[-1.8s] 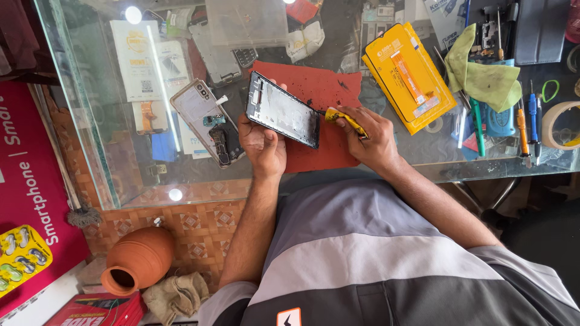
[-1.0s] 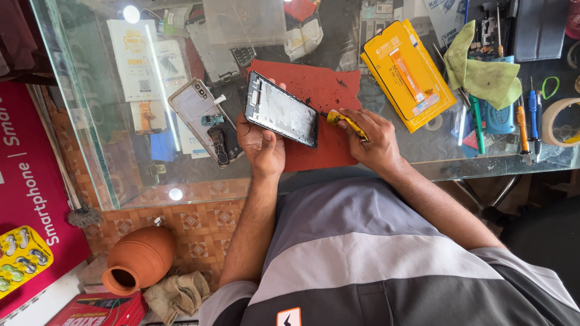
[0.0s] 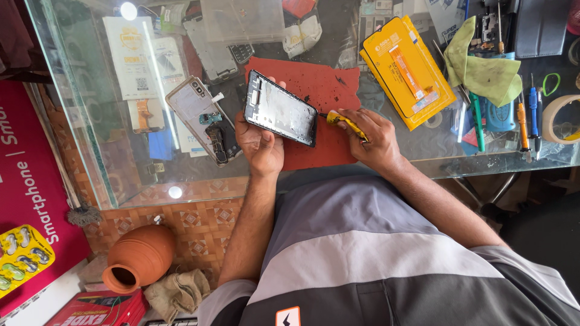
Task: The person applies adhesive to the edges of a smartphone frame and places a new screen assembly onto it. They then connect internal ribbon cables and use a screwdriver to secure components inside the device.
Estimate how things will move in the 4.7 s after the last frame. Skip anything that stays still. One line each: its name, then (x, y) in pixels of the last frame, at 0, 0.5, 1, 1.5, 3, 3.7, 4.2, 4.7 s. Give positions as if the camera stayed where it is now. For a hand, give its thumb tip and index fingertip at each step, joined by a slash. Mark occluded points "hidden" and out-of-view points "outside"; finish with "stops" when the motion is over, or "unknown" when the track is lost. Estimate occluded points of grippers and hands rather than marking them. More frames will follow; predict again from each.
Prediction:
black smartphone frame: (281, 109) (281, 108) (281, 108) (281, 108) (292, 129) (283, 124) stops
yellow T-7000 glue tube: (347, 125) (348, 126) (349, 130) (351, 132) (332, 122) (224, 169) (308, 174) (314, 177)
small white glue cap: (217, 97) (217, 97) (217, 97) (217, 97) (217, 97) (215, 104) (340, 180) (346, 187)
left hand: (269, 137)/(257, 109) (270, 136)/(257, 109) (271, 135)/(258, 110) (270, 134)/(256, 107) (286, 141)/(274, 110) (233, 148)/(233, 166) (316, 159)/(297, 176) (322, 166)/(301, 175)
right hand: (344, 125)/(342, 111) (346, 126)/(343, 112) (344, 127)/(341, 115) (345, 130)/(341, 117) (325, 156)/(329, 121) (220, 110)/(215, 103) (336, 183)/(332, 173) (341, 188)/(341, 180)

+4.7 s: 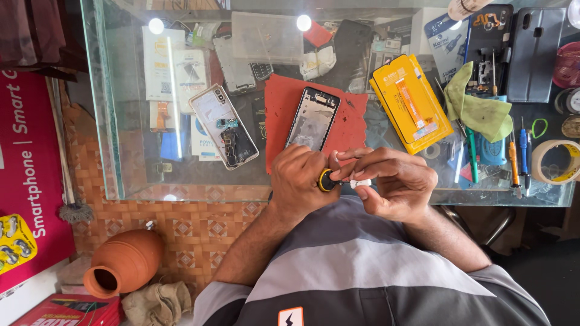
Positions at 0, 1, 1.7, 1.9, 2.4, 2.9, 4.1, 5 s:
black smartphone frame: (312, 124) (312, 124) (312, 124) (312, 124) (312, 124) (312, 124) (295, 110) (293, 130)
yellow T-7000 glue tube: (325, 180) (350, 180) (369, 169) (392, 154) (488, 86) (492, 71) stops
small white glue cap: (361, 183) hidden hidden hidden hidden (528, 77) stops
yellow-backed phone screen with orange ribbon cable: (410, 101) (410, 101) (410, 101) (410, 101) (410, 101) (404, 96) (381, 125) (432, 116)
left hand: (335, 169)/(317, 174) (349, 157)/(332, 176) (366, 180)/(365, 143) (374, 189)/(370, 139) (259, 176)/(247, 163) (264, 171)/(270, 158) (307, 138)/(260, 111) (290, 154)/(267, 112)
right hand: (357, 183)/(358, 176) (348, 181)/(362, 185) (359, 188)/(363, 165) (381, 166)/(389, 147) (454, 117)/(483, 96) (401, 123)/(434, 97) (364, 148)/(359, 135) (404, 136)/(408, 120)

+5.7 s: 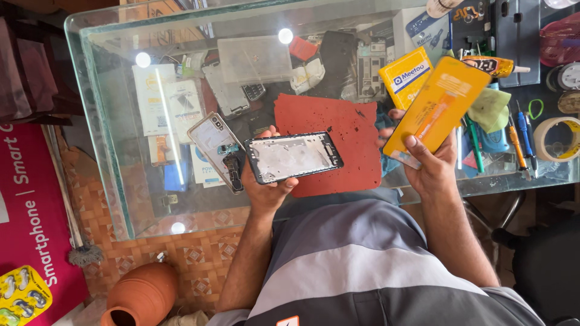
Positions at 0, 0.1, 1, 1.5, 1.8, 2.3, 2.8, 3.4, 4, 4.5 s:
black smartphone frame: (294, 157) (291, 157) (302, 175) (305, 185) (304, 185) (303, 184) (319, 178) (323, 171) (321, 171) (317, 178)
yellow-backed phone screen with orange ribbon cable: (436, 112) (432, 114) (440, 140) (387, 176) (392, 182) (389, 183) (390, 132) (394, 109) (414, 109) (384, 159)
left hand: (294, 181)/(267, 134) (290, 182)/(263, 135) (299, 204)/(279, 145) (300, 218)/(284, 150) (299, 218)/(283, 149) (298, 219)/(283, 148) (326, 211)/(301, 142) (331, 200)/(301, 136) (330, 202)/(302, 136) (325, 213)/(301, 143)
right hand: (415, 137)/(420, 104) (444, 141)/(425, 101) (420, 185)/(440, 115) (394, 211)/(394, 140) (400, 214)/(393, 148) (402, 212)/(388, 146) (402, 172)/(384, 115) (413, 153)/(403, 102) (433, 151)/(419, 85) (399, 199)/(390, 127)

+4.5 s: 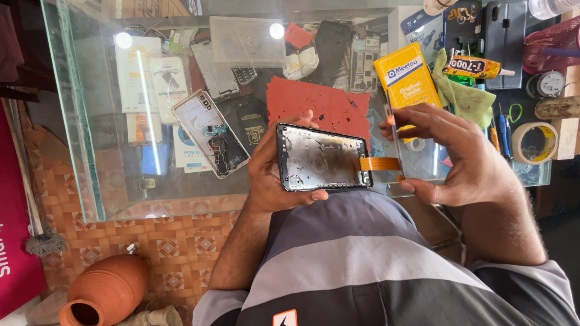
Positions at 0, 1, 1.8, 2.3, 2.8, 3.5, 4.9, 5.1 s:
black smartphone frame: (324, 158) (322, 160) (318, 157) (319, 159) (318, 157) (316, 154) (347, 173) (350, 177)
yellow-backed phone screen with orange ribbon cable: (396, 138) (357, 141) (350, 145) (347, 142) (349, 143) (347, 142) (350, 169) (353, 175)
left hand: (329, 196)/(307, 124) (343, 194)/(322, 124) (341, 192)/(326, 130) (344, 193)/(329, 130) (342, 190)/(326, 134) (338, 188)/(325, 131) (354, 215)/(336, 131) (355, 222)/(340, 139)
right hand: (403, 183)/(397, 110) (369, 183)/(359, 117) (363, 185)/(352, 120) (358, 184)/(351, 116) (363, 184)/(354, 119) (360, 185)/(350, 120) (361, 211)/(344, 166) (365, 215)/(345, 174)

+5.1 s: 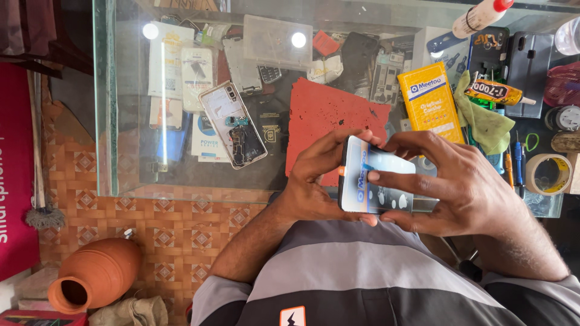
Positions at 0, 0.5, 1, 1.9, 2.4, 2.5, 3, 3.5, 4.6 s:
black smartphone frame: (373, 179) (376, 192) (372, 168) (355, 156) (357, 163) (357, 164) (351, 160) (350, 159) (357, 155)
yellow-backed phone screen with orange ribbon cable: (377, 177) (378, 190) (374, 165) (356, 153) (357, 161) (357, 162) (352, 157) (350, 157) (357, 162)
left hand: (372, 224)/(368, 142) (365, 238)/(372, 145) (357, 192)/(356, 134) (312, 143)/(342, 121) (304, 142)/(354, 129) (304, 144)/(355, 131) (307, 147)/(343, 124) (308, 150)/(341, 122) (342, 159)/(348, 154)
right hand: (383, 219)/(371, 175) (387, 224)/(371, 188) (400, 227)/(372, 149) (396, 177)/(402, 177) (398, 205)/(416, 180) (396, 202)/(415, 184) (389, 202)/(408, 182) (386, 194)/(397, 184) (385, 163)/(391, 156)

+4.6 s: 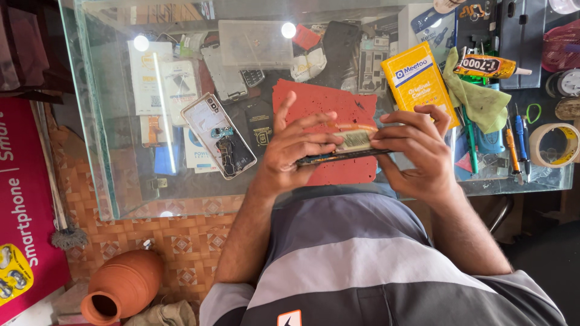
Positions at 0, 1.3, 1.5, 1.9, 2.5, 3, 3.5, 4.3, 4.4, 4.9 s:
black smartphone frame: (344, 148) (329, 130) (326, 130) (322, 131) (321, 131) (320, 129) (317, 131) (319, 132) (318, 130) (324, 115)
left hand: (330, 154)/(334, 150) (307, 157)/(305, 141) (298, 145)/(289, 136) (314, 159)/(307, 154) (279, 132)/(273, 121) (300, 155)/(299, 142) (300, 154)/(298, 143) (306, 159)/(299, 141) (302, 153)/(294, 129) (302, 150)/(289, 136)
right hand: (375, 152)/(379, 146) (372, 121)/(368, 113) (374, 124)/(371, 117) (370, 130)/(365, 123) (368, 129)/(364, 121) (323, 156)/(319, 148) (318, 147)/(305, 134) (338, 153)/(334, 101) (337, 153)/(335, 98) (332, 143)/(348, 102)

